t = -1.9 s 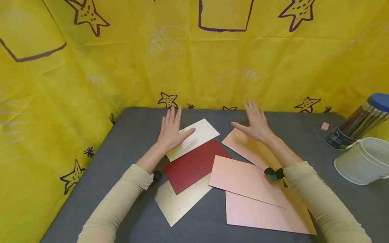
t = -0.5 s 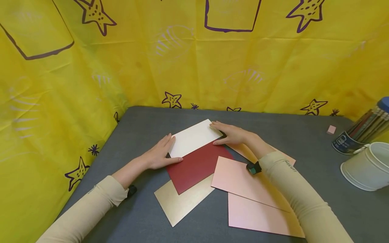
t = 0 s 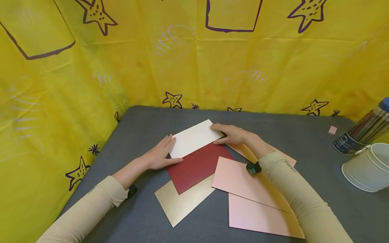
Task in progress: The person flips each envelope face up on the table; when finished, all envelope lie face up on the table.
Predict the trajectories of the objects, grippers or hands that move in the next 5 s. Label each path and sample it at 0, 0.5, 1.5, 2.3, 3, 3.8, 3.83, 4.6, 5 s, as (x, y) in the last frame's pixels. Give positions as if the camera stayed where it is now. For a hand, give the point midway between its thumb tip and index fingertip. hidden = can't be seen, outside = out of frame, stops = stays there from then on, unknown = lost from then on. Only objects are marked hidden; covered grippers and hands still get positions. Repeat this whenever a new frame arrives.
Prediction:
white envelope: (194, 138) (193, 138) (193, 139) (193, 137) (193, 135) (191, 128) (191, 128) (189, 125) (187, 121)

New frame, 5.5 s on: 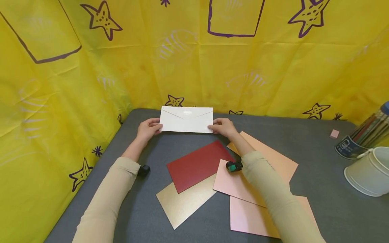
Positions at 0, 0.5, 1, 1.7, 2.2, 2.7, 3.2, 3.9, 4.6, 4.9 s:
left hand: (158, 122) (160, 124) (161, 125) (163, 125) (163, 126) (165, 127) (173, 142) (183, 175) (180, 178) (179, 178)
right hand: (208, 126) (208, 125) (208, 126) (208, 127) (208, 128) (210, 128) (211, 134) (209, 160) unknown

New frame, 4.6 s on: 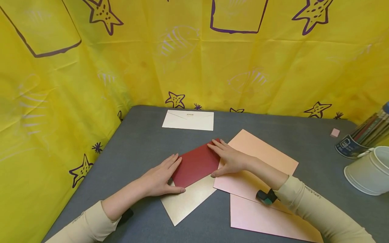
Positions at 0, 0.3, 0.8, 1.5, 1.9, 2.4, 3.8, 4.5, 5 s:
dark red envelope: (196, 164) (195, 164) (193, 165) (188, 163) (187, 163) (185, 161) (182, 148) (181, 144) (181, 141)
left hand: (180, 175) (180, 175) (177, 175) (169, 175) (166, 175) (163, 174) (150, 151) (151, 155) (149, 144)

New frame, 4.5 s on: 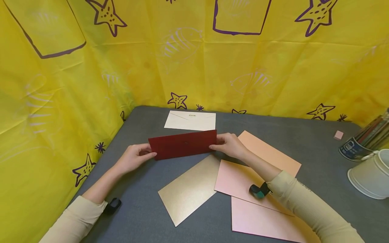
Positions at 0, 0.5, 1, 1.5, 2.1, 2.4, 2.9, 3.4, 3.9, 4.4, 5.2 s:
pink envelope: (254, 186) (254, 186) (254, 186) (254, 186) (254, 186) (254, 186) (254, 186) (254, 186) (259, 188) (266, 189) (265, 189)
left hand: (153, 155) (151, 144) (153, 143) (153, 142) (155, 141) (155, 141) (156, 142) (173, 158) (186, 195) (185, 202) (178, 200)
right hand: (207, 146) (208, 144) (209, 146) (209, 144) (210, 143) (211, 143) (211, 144) (211, 155) (214, 170) (219, 179) (204, 183)

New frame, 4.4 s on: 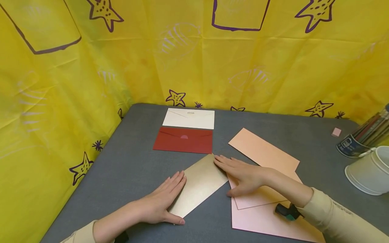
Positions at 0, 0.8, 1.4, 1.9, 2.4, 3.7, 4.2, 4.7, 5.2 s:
gold envelope: (194, 186) (190, 187) (188, 186) (187, 185) (187, 185) (180, 167) (177, 165) (175, 169) (176, 171)
left hand: (184, 200) (177, 199) (175, 196) unknown
right hand: (218, 177) (203, 181) (201, 183) (204, 184) (205, 182) (203, 172) (204, 167) (205, 172) (205, 173)

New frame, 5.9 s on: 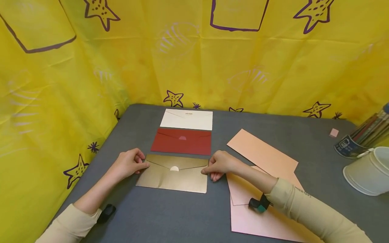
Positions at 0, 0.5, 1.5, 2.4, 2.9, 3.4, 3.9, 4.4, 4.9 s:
peach envelope: (262, 153) (262, 153) (262, 153) (262, 154) (262, 154) (264, 152) (261, 146) (254, 138) (254, 136)
left hand: (143, 164) (147, 163) (230, 149) (238, 146) (239, 147) (239, 145) (234, 139) (224, 133) (220, 135)
right hand: (205, 176) (208, 178) (263, 161) (277, 168) (277, 168) (282, 165) (283, 156) (278, 148) (277, 151)

